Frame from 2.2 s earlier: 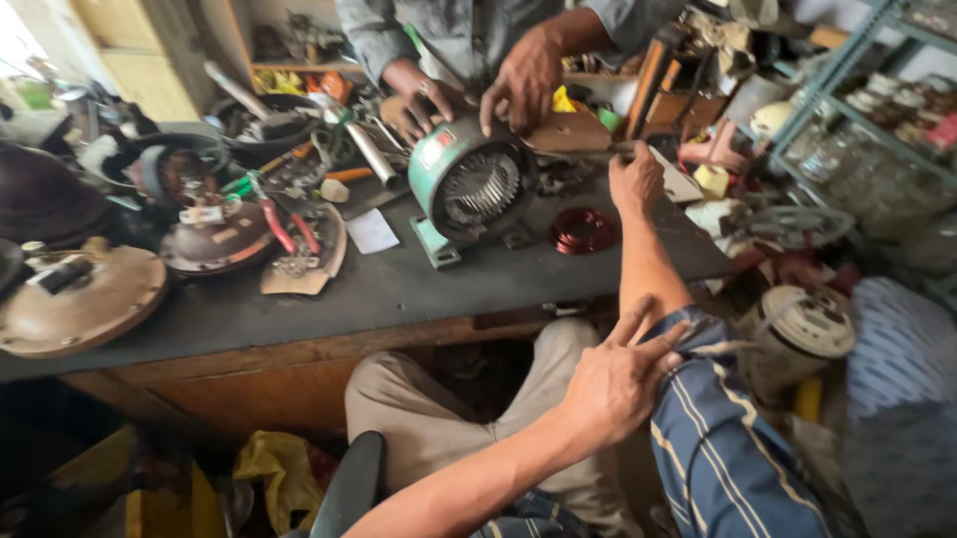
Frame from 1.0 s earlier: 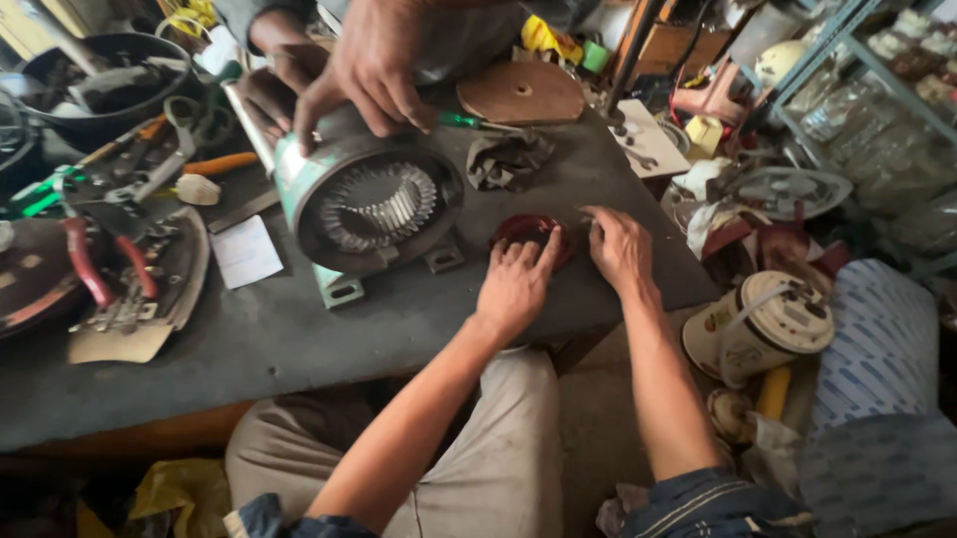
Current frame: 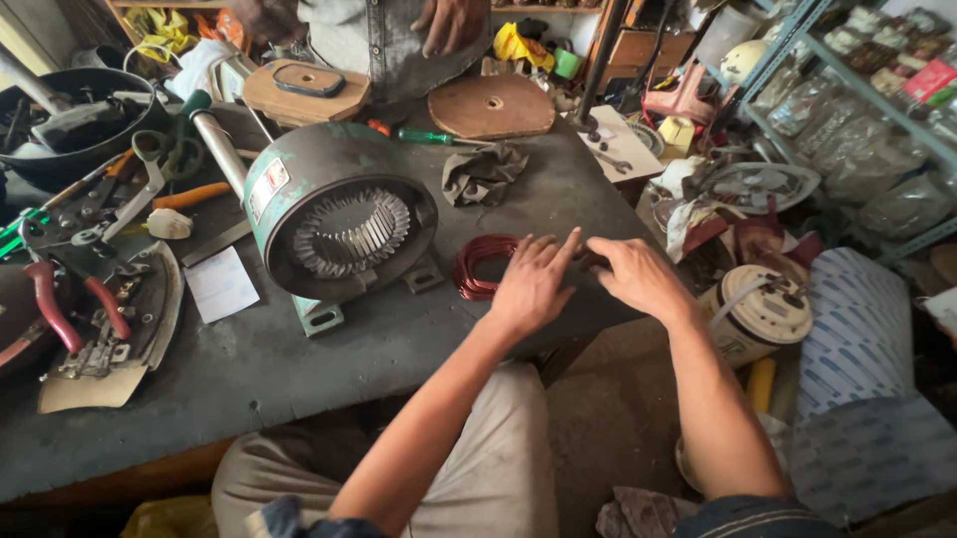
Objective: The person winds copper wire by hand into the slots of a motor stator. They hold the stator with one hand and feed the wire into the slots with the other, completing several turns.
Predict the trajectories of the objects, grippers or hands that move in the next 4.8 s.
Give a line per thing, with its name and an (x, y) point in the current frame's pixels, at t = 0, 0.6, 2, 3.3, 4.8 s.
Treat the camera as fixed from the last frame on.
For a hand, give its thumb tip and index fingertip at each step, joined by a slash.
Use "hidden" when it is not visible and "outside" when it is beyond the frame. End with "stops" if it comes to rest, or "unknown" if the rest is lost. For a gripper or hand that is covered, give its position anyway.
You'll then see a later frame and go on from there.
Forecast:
large copper wire coil bundle: (489, 266) (489, 266) (489, 266) (489, 266) (511, 244)
left hand: (571, 290)/(575, 227) (566, 260)/(577, 199) (570, 255)/(572, 193) (577, 257)/(576, 196) (511, 269)/(508, 212)

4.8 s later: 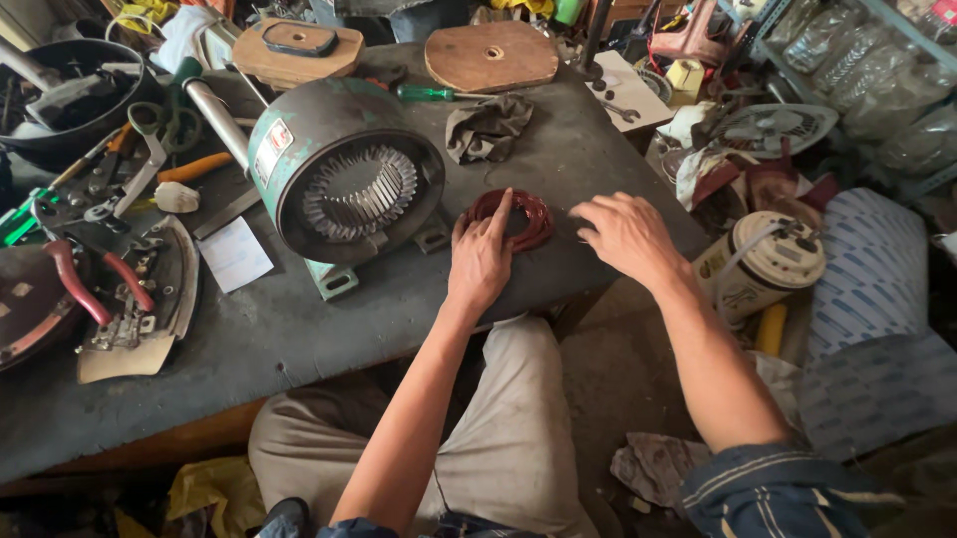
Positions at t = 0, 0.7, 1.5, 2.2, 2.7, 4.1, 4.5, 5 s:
small copper wire coil: hidden hidden (519, 196) (482, 217) (486, 221) (479, 254) (461, 250) (430, 284)
left hand: (509, 246)/(504, 189) (509, 250)/(470, 176) (509, 236)/(460, 173) (475, 221)/(454, 177) (473, 219)/(461, 178) (472, 234)/(453, 183) (439, 228)/(424, 204) (397, 273)/(431, 275)
right hand: (579, 233)/(575, 216) (522, 239)/(513, 226) (527, 198)/(524, 192) (495, 251)/(487, 234) (487, 212)/(487, 210) (478, 251)/(472, 271) (467, 260)/(466, 263) (426, 317)/(428, 304)

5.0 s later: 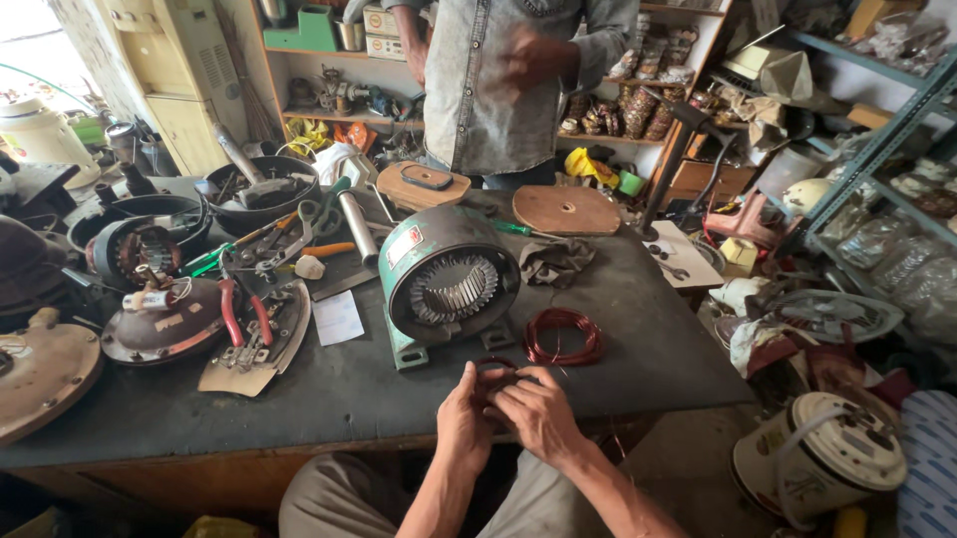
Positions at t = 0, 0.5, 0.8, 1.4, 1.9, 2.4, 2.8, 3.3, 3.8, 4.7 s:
small copper wire coil: (495, 383) (481, 382) (481, 388) (481, 389) (485, 386) (489, 394) (492, 398) (496, 402) (491, 400) (489, 406)
left hand: (467, 369)/(496, 377) (444, 363)/(467, 373) (442, 368)/(471, 374) (442, 367)/(470, 367) (445, 361)/(476, 360) (458, 369)/(489, 370) (459, 370)/(494, 376) (465, 374)/(494, 385) (461, 373)/(486, 388) (474, 376)/(482, 393)
right hand: (488, 410)/(492, 399) (531, 403)/(532, 380) (625, 371)/(626, 344) (568, 419)/(557, 403) (602, 471)/(590, 456) (526, 432)/(516, 401) (519, 433)/(511, 424) (501, 451)/(514, 424) (496, 447)/(507, 421) (485, 450)/(491, 429)

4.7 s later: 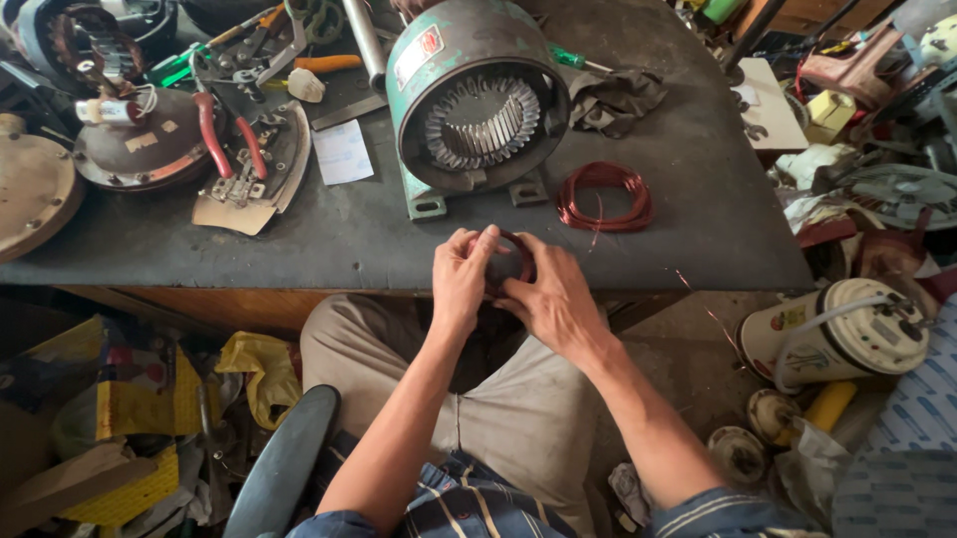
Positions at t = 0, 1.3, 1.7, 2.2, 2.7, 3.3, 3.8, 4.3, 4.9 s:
small copper wire coil: (507, 263) (489, 255) (488, 250) (485, 247) (479, 248) (480, 249) (478, 246) (483, 251) (476, 243)
left hand: (494, 229)/(501, 248) (467, 205)/(453, 185) (468, 208)/(469, 188) (468, 207)/(461, 188) (454, 204)/(455, 189) (438, 195)/(456, 197) (426, 190)/(448, 190) (436, 195)/(451, 192) (452, 199)/(469, 198)
right hand: (498, 306)/(507, 287) (486, 295)/(494, 284) (484, 289)/(492, 277) (479, 289)/(506, 207) (475, 283)/(488, 232) (472, 274)/(495, 234) (473, 276)/(489, 221) (481, 289)/(487, 274) (468, 281)/(476, 271)

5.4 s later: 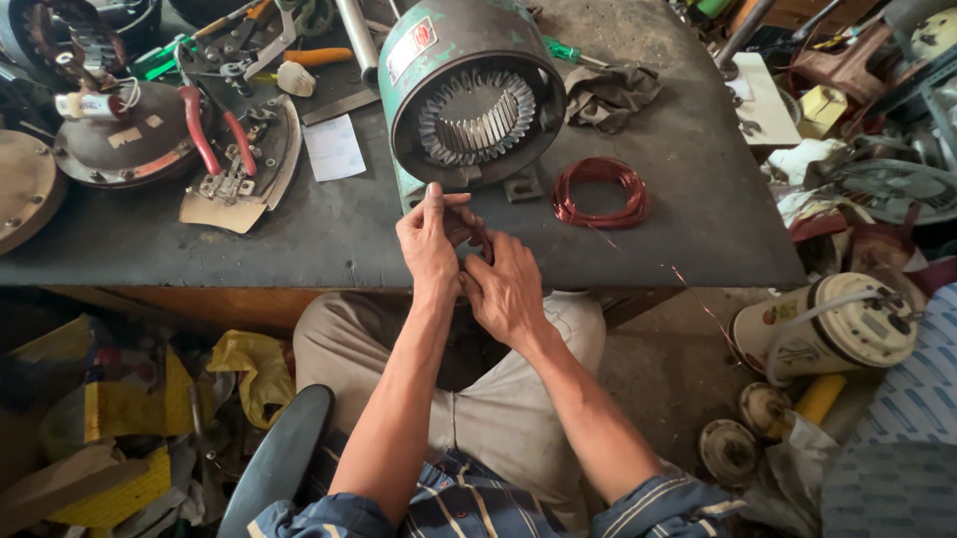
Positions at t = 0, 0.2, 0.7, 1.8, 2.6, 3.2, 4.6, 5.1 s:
small copper wire coil: (471, 241) (473, 239) (546, 223) (543, 222) (543, 221) (542, 220) stops
left hand: (431, 188)/(463, 201) (431, 187)/(468, 198) (480, 215)/(474, 220) (484, 221)/(469, 231) (489, 222)/(475, 227) (489, 225)/(479, 228) (491, 225)/(484, 220) (497, 225)/(489, 217)
right hand: (462, 277)/(472, 269) (463, 274)/(472, 265) (542, 253)/(533, 219) (545, 260)/(522, 235) (543, 256)/(526, 229) (542, 256)/(524, 232) (540, 249)/(521, 229) (540, 248)/(523, 225)

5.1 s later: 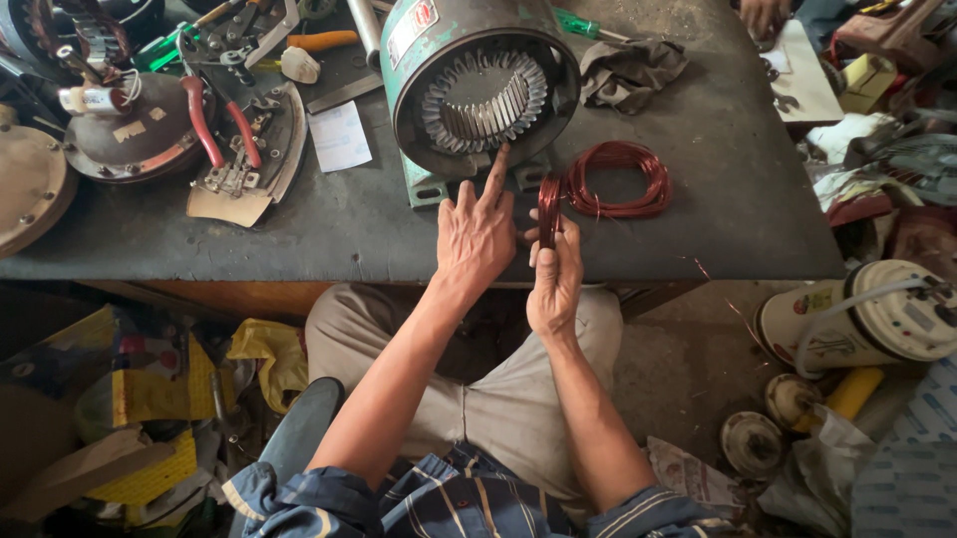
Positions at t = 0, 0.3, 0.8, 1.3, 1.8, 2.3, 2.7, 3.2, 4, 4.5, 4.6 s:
left hand: (506, 219)/(497, 210) (514, 218)/(502, 204) (518, 221)/(501, 209) (526, 219)/(502, 208) unknown

